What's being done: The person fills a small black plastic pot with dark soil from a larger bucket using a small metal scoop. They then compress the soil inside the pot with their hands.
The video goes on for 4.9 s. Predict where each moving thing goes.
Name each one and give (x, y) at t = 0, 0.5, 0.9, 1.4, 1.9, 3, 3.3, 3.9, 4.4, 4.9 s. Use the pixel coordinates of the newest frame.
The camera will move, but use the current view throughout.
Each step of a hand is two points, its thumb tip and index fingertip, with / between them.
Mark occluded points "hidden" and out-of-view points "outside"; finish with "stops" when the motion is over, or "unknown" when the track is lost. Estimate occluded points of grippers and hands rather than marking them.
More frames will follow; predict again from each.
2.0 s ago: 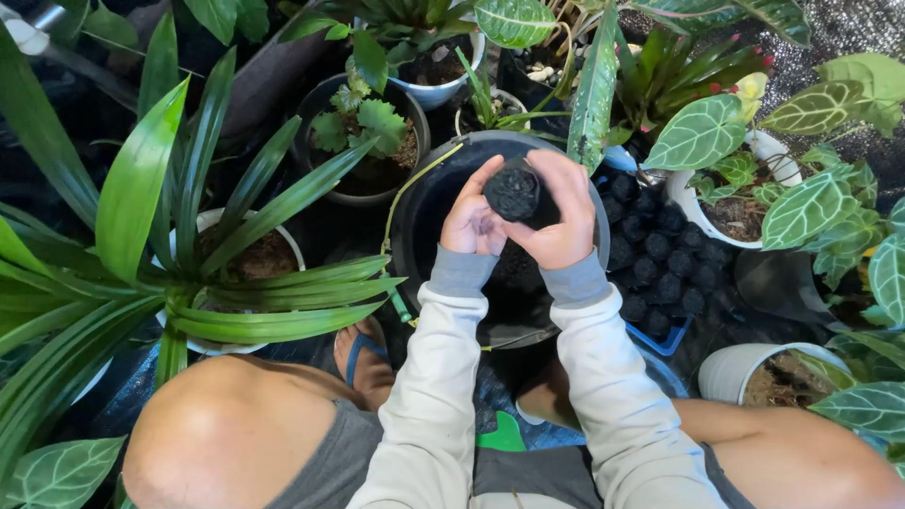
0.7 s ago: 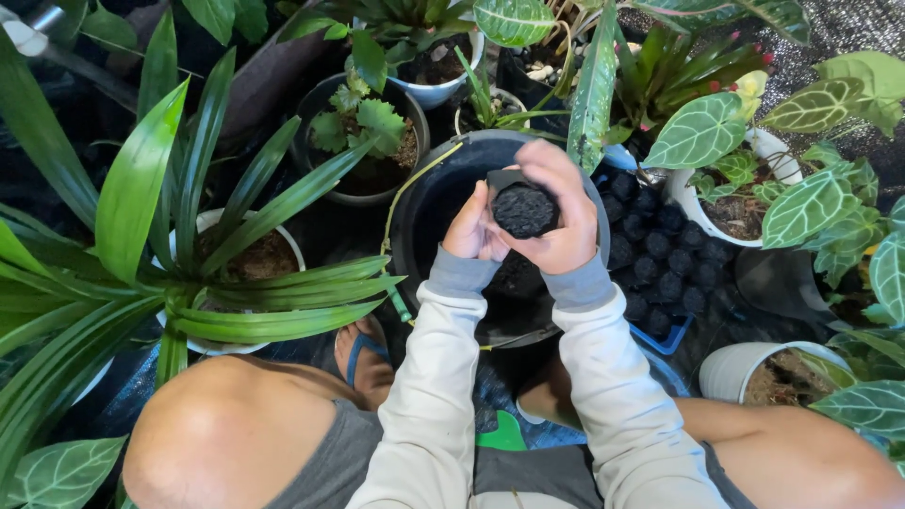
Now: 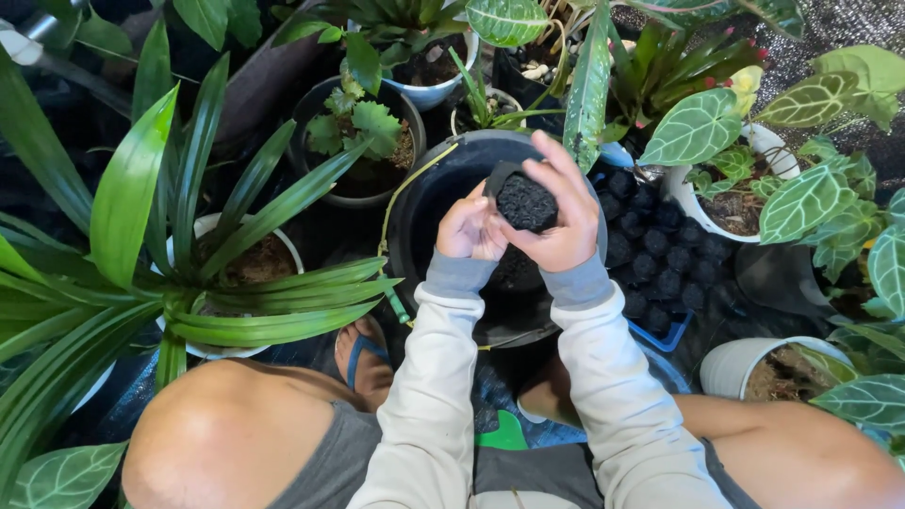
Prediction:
small black plastic pot filled with soil: (523, 199) (529, 195) (529, 201) (515, 192) (504, 176) (486, 181) (500, 193) (496, 184) (519, 167) (504, 181)
left hand: (486, 191)/(506, 158) (491, 177)/(506, 186) (488, 174)/(514, 180) (483, 175)/(519, 193) (472, 171)/(497, 165) (455, 170)/(469, 152) (476, 177)/(492, 168) (464, 162)/(492, 158) (456, 177)/(477, 159) (465, 167)/(489, 151)
right hand: (493, 214)/(530, 157) (492, 221)/(534, 150) (494, 223)/(529, 158) (503, 209)/(538, 141) (507, 208)/(539, 144) (524, 192)/(577, 124) (486, 223)/(532, 136) (479, 229)/(541, 124) (497, 199)/(569, 130) (477, 221)/(532, 134)

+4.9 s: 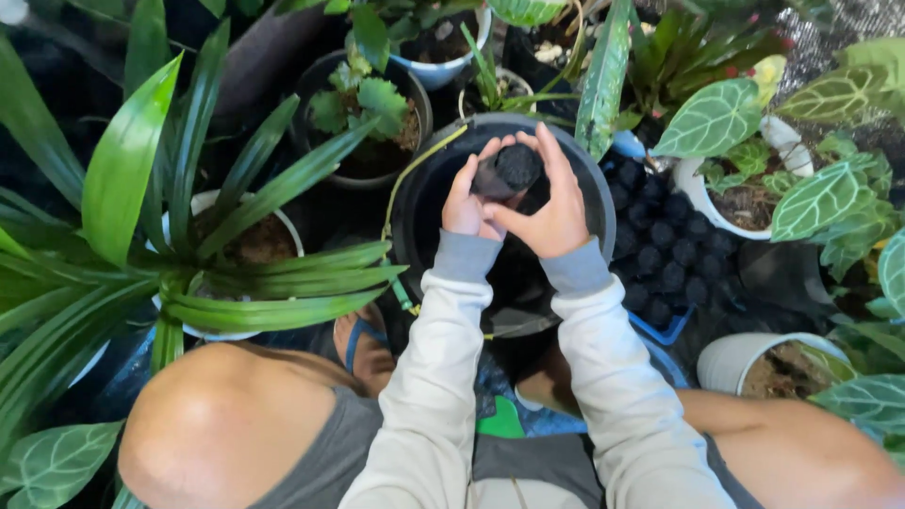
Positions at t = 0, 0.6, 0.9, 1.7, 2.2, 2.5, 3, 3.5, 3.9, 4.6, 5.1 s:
small black plastic pot filled with soil: (511, 171) (500, 175) (503, 177) (522, 173) (484, 175) (508, 184) (513, 182) (508, 184) (512, 185) (509, 186) (531, 179)
left hand: (471, 155)/(495, 140) (456, 159)/(491, 146) (462, 163)/(487, 151) (459, 165)/(495, 155) (451, 155)/(475, 146) (468, 162)/(495, 147) (455, 159)/(492, 139) (480, 164)/(494, 161) (473, 166)/(507, 168) (477, 166)/(499, 153) (454, 158)/(484, 141)
right hand: (483, 212)/(543, 122) (492, 226)/(541, 124) (483, 205)/(519, 143) (488, 200)/(558, 131) (482, 214)/(546, 126) (482, 206)/(534, 138) (486, 201)/(553, 124) (491, 216)/(539, 132) (487, 211)/(537, 141) (486, 213)/(542, 130) (489, 198)/(535, 139)

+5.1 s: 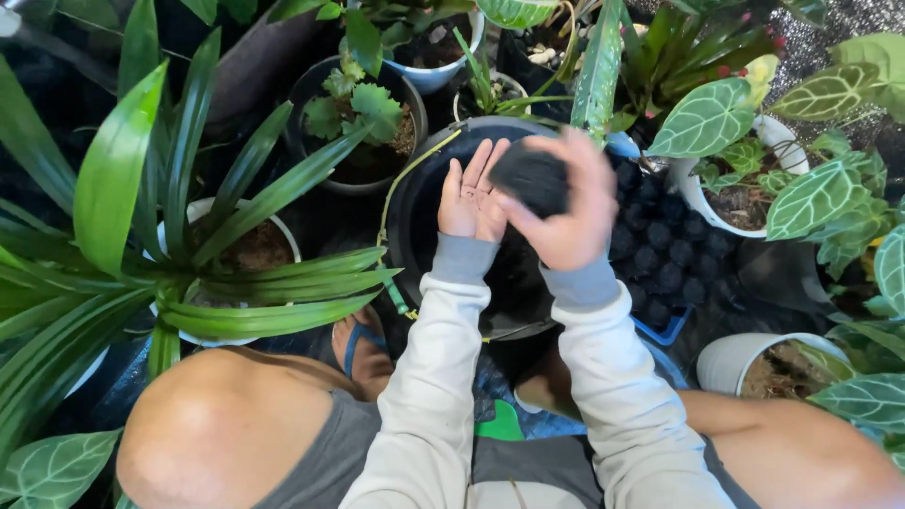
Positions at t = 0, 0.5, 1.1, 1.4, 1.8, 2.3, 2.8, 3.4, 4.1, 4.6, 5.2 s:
small black plastic pot filled with soil: (530, 178) (522, 190) (499, 181) (532, 188) (502, 174) (545, 184) (503, 182) (522, 179) (568, 175) (492, 171) (530, 174)
left hand: (455, 157)/(485, 140) (456, 165)/(487, 150) (462, 163)/(485, 145) (454, 167)/(490, 150) (457, 163)/(490, 145) (456, 161)/(492, 144) (464, 163)/(490, 147) (454, 162)/(486, 145) (447, 159)/(483, 140) (459, 163)/(479, 166) (472, 187)/(464, 153)
right hand: (489, 198)/(534, 139) (481, 209)/(552, 136) (485, 214)/(535, 135) (490, 205)/(572, 141) (494, 224)/(552, 131) (501, 203)/(621, 141) (487, 214)/(534, 133) (492, 198)/(555, 126) (514, 196)/(653, 146) (505, 198)/(545, 127) (503, 195)/(551, 115)

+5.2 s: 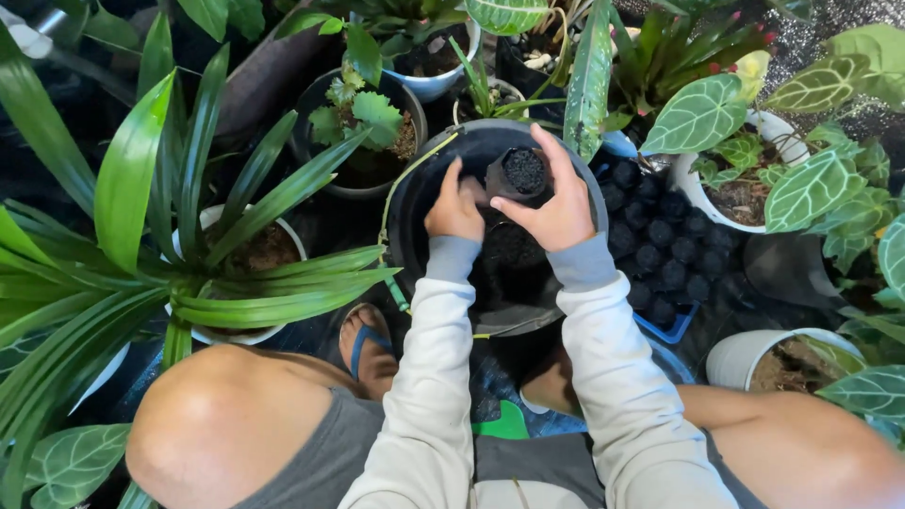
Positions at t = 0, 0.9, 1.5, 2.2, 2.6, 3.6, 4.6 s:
small black plastic pot filled with soil: (519, 175) (496, 184) (481, 181) (487, 185) (510, 188) (529, 179) (525, 174)
left hand: (468, 192)/(459, 159) (456, 169)/(485, 163) (449, 165)/(470, 148) (451, 165)/(477, 147) (449, 172)/(475, 152) (437, 164)/(471, 139) (444, 161)/(485, 146)
right hand: (494, 196)/(537, 117) (476, 213)/(522, 132) (475, 216)/(521, 132) (477, 220)/(532, 133) (476, 207)/(513, 157) (484, 205)/(612, 147) (489, 203)/(606, 126)

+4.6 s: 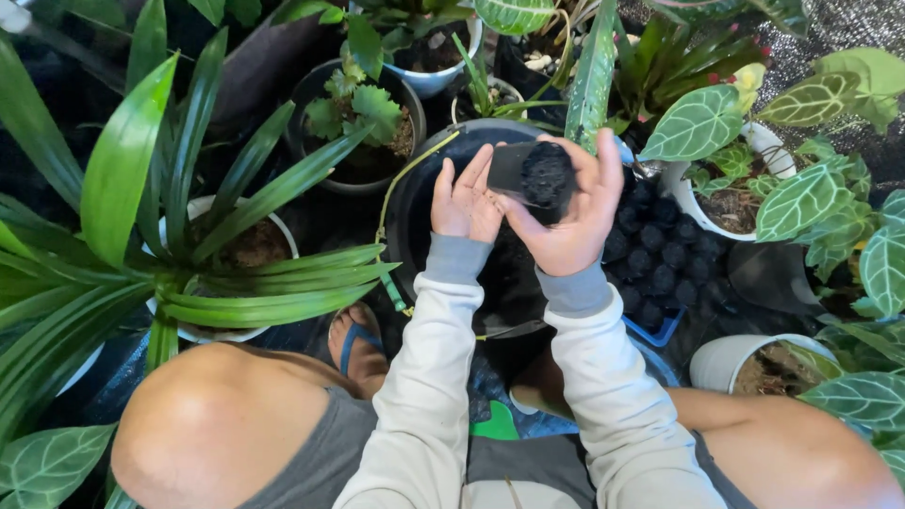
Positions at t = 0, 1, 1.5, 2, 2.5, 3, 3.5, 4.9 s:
small black plastic pot filled with soil: (534, 175) (492, 175) (545, 173) (476, 174) (534, 177) (494, 175) (537, 178) (510, 177)
left hand: (446, 160)/(488, 146) (452, 165)/(483, 151) (448, 164)/(482, 147) (447, 169)/(461, 158) (449, 172)/(483, 147) (455, 168)/(472, 142) (447, 164)/(479, 142) (476, 186)/(469, 141)
right hand: (496, 203)/(617, 131) (487, 217)/(544, 128) (502, 202)/(624, 135) (475, 217)/(530, 130) (493, 211)/(592, 138) (478, 208)/(539, 127) (491, 208)/(551, 139) (482, 200)/(552, 126)

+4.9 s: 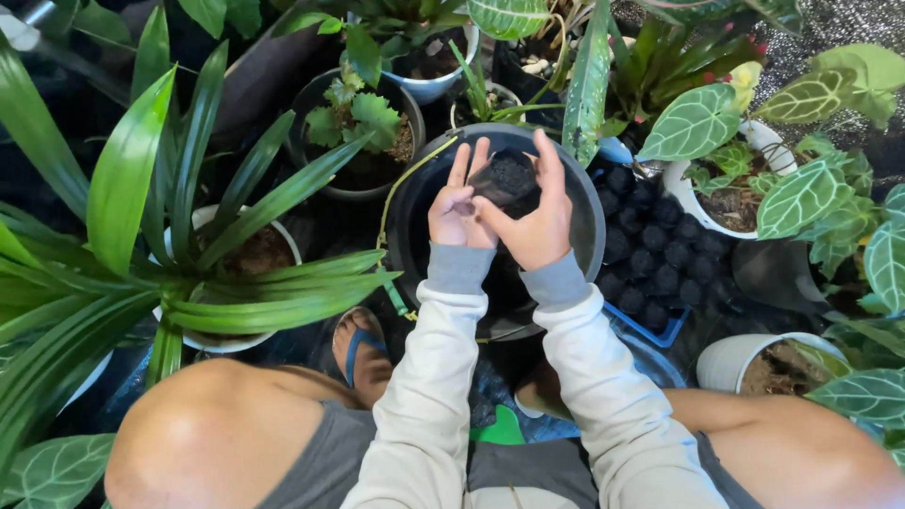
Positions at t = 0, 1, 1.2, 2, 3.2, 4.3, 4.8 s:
small black plastic pot filled with soil: (505, 180) (554, 182) (506, 177) (555, 175) (483, 173) (486, 162) (558, 164)
left hand: (472, 190)/(464, 145) (457, 178)/(475, 148) (457, 171)/(478, 144) (452, 173)/(480, 148) (443, 170)/(475, 151) (459, 182)/(452, 148) (455, 178)/(423, 147)
right hand: (477, 204)/(544, 128) (502, 213)/(635, 144) (484, 209)/(542, 127) (504, 196)/(635, 141) (474, 217)/(541, 123) (472, 210)/(523, 132) (530, 197)/(604, 130)

